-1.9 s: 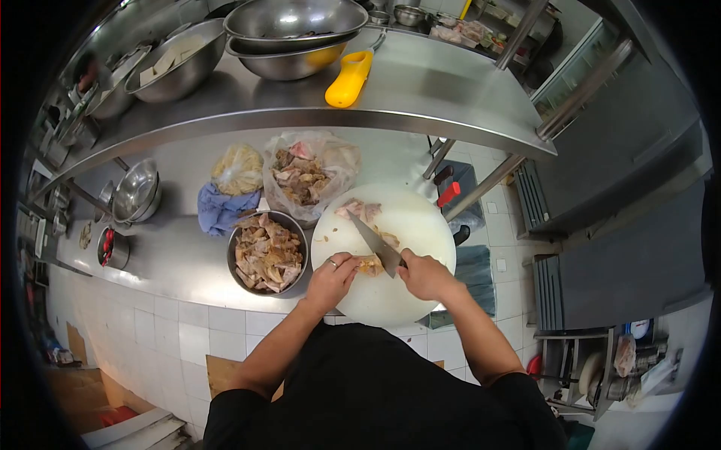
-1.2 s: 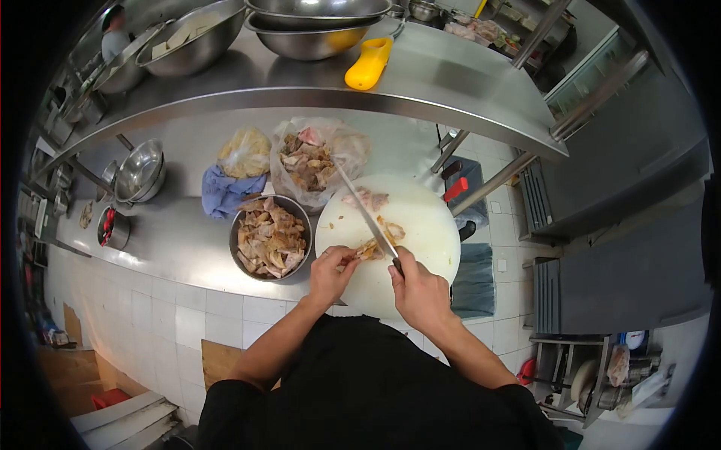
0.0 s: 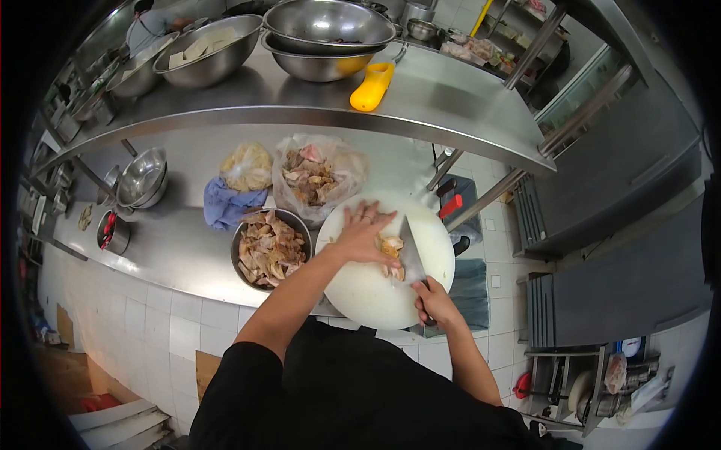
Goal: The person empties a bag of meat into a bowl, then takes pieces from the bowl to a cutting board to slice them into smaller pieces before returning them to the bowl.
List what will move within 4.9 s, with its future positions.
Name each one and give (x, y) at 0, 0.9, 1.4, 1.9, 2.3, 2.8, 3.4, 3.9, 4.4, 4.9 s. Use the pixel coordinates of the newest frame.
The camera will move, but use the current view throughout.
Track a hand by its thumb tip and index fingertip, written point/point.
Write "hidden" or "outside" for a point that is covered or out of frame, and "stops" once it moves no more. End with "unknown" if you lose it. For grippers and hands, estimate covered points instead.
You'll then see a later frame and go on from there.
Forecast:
large kitchen knife with black handle: (413, 265) (328, 240) (396, 245) (392, 240) (394, 240) (394, 242) (394, 242) (391, 242) (388, 232) (371, 272)
left hand: (393, 264)/(390, 211) (273, 248)/(255, 227) (254, 202)/(257, 198) (257, 200)/(258, 192) (309, 182)/(306, 173) (373, 173)/(370, 152) (341, 166)/(342, 155) (340, 169)/(344, 153) (352, 273)/(359, 258) (353, 271)/(349, 264)
right hand: (414, 281)/(414, 287) (341, 259)/(343, 264) (393, 263)/(395, 265) (391, 261)/(394, 262) (392, 262)/(395, 263) (392, 262)/(396, 265) (392, 264)/(397, 267) (391, 266)/(395, 266) (397, 262)/(399, 253) (397, 289)/(403, 281)

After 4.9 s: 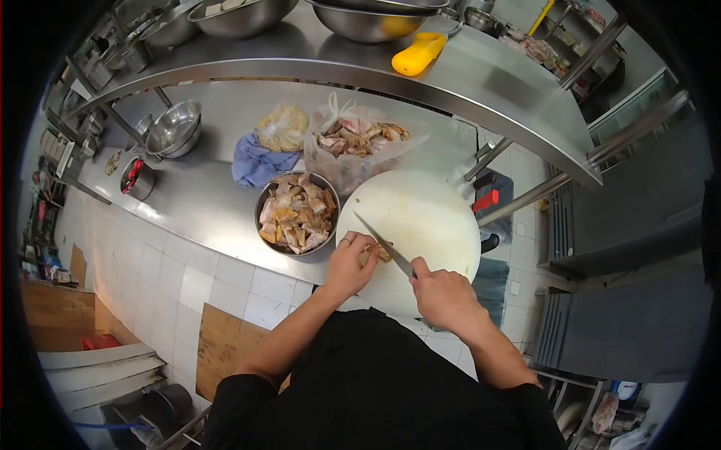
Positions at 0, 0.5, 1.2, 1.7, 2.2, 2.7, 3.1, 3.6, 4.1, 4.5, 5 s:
large kitchen knife with black handle: (392, 253) (379, 239) (444, 245) (445, 244) (453, 240) (455, 238) (450, 240) (423, 223) (404, 226) (374, 227) (452, 268)
small brown meat piece: (381, 253) (380, 253) (382, 232) hidden hidden hidden hidden hidden hidden hidden hidden
long yellow-skinned meat piece: hidden hidden hidden hidden hidden hidden (334, 147) (396, 243) (392, 247) (380, 251) (406, 254)
left hand: (373, 249)/(371, 241) (372, 249)/(372, 243) (383, 238)/(386, 225) (349, 188)/(341, 172) (399, 147)/(402, 139) (396, 136)/(395, 124) (339, 136)/(341, 131) (390, 247)/(375, 226) (379, 255)/(378, 246) (375, 258)/(375, 254) (413, 259)/(404, 224)
right hand: (416, 276)/(423, 269) (403, 259)/(413, 253) (448, 260)/(446, 264) (449, 263)/(449, 270) (451, 260)/(449, 268) (452, 260)/(450, 267) (449, 262)/(449, 268) (437, 257)/(444, 240) (420, 252)/(425, 241) (392, 249)/(395, 238) (456, 283)/(454, 284)

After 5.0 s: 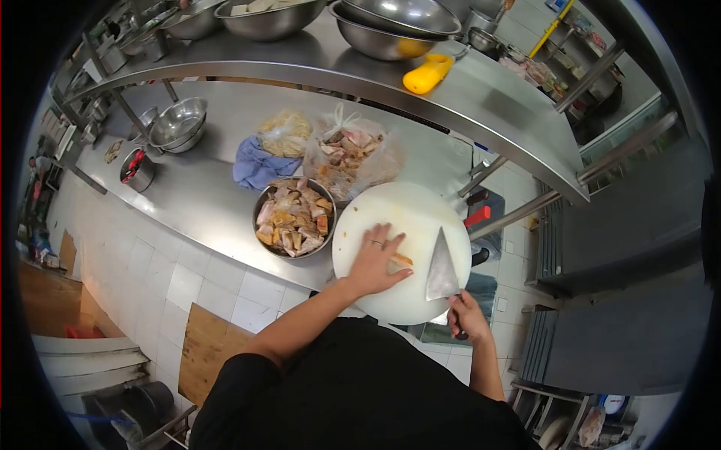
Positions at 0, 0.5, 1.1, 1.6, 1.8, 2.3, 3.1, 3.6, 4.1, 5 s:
large kitchen knife with black handle: (443, 278) (345, 243) (402, 240) (412, 236) (416, 208) (422, 229) (444, 264) (451, 262) (421, 213) (400, 229)
browned meat piece: hidden hidden hidden (370, 182) (396, 241) (386, 246) hidden hidden hidden hidden
left hand: (407, 268)/(400, 233) (313, 200)/(309, 178) (360, 148)/(350, 134) (358, 189)/(367, 176) (378, 262)/(392, 244) (370, 254)/(368, 242) (318, 210)/(312, 188) (334, 175)/(336, 165) (383, 258)/(376, 241) (376, 267)/(374, 259)
right hand: (447, 293)/(445, 294) (352, 260)/(352, 256) (401, 263)/(402, 263) (410, 260)/(413, 254) (421, 245)/(431, 232) (429, 256)/(428, 256) (444, 281)/(441, 283) (446, 280)/(443, 285) (424, 255)/(436, 238) (413, 243)/(420, 242)

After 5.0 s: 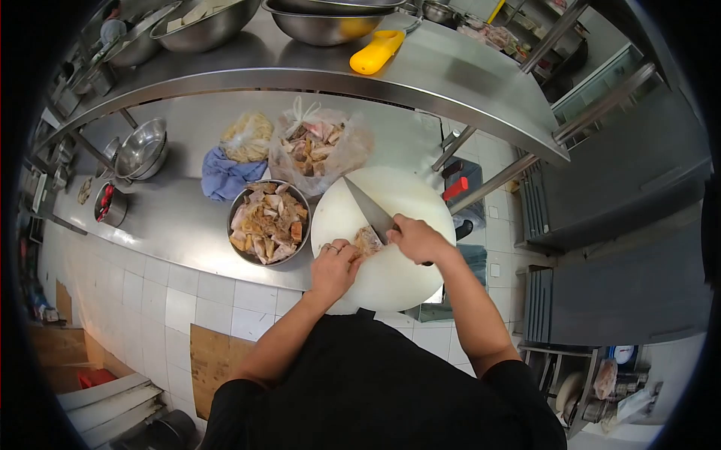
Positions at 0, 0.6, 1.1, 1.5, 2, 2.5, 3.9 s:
large kitchen knife with black handle: (376, 216) (375, 207) (371, 219) (389, 212) (410, 201) (367, 227) (362, 225)
large grey-brown meat chunk: (366, 241) (368, 240) (363, 240) (371, 224) (383, 228) (375, 248) (365, 253)
left hand: (358, 258)/(355, 250) (356, 258)/(352, 250) (359, 254)/(355, 248) (344, 257)/(336, 251) (370, 225)/(376, 206) (360, 266)/(357, 251) (358, 261)/(355, 258)
right hand: (392, 228)/(399, 225) (387, 228)/(395, 223) (385, 234)/(391, 233) (395, 238)/(402, 235) (418, 227)/(426, 225) (384, 259)/(392, 249) (377, 246)/(382, 243)

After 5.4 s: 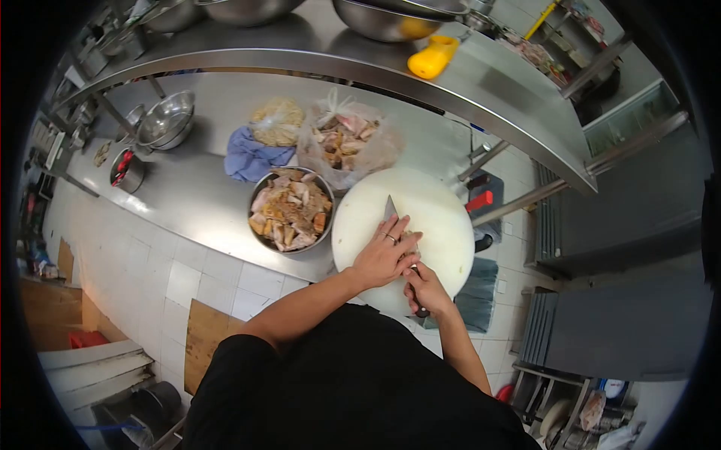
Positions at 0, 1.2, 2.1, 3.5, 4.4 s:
large kitchen knife with black handle: (399, 242) (407, 227) (406, 228) (397, 238) (399, 252)
orange-skinned meat piece: hidden hidden (347, 129) (381, 258) (377, 267)
left hand: (414, 259)/(418, 231) (356, 167)/(361, 136) (352, 135)/(352, 126) (377, 262)/(375, 256) (375, 272)/(371, 269)
right hand: (405, 268)/(400, 267) (404, 246)/(403, 249) (406, 249)/(407, 251) (408, 270)/(415, 265) (410, 273)/(408, 279)

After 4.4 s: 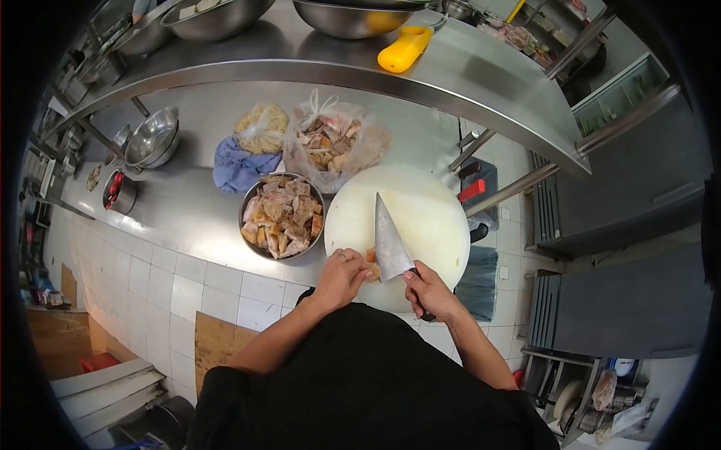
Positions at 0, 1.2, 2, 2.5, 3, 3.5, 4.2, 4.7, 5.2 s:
large kitchen knife with black handle: (392, 250) (371, 237) (406, 269) (357, 226) (397, 220) (406, 221) (401, 222) (413, 220) (419, 207)
pale brown meat chunk: hidden hidden hidden hidden hidden hidden hidden (377, 206) (384, 254)
left hand: (370, 272)/(365, 269) (377, 273)/(372, 250) (399, 263)/(396, 230) (313, 226)/(303, 196) (333, 143)/(330, 128) (349, 146)/(347, 143) (340, 170)/(343, 149) (369, 197)/(371, 201) (379, 266)/(369, 250)
right hand: (405, 270)/(404, 277) (391, 261)/(395, 248) (412, 284)/(412, 289) (363, 242)/(364, 247) (398, 241)/(398, 243) (402, 240)/(402, 245) (399, 242)/(402, 246) (418, 246)/(420, 231) (436, 239)/(434, 218)

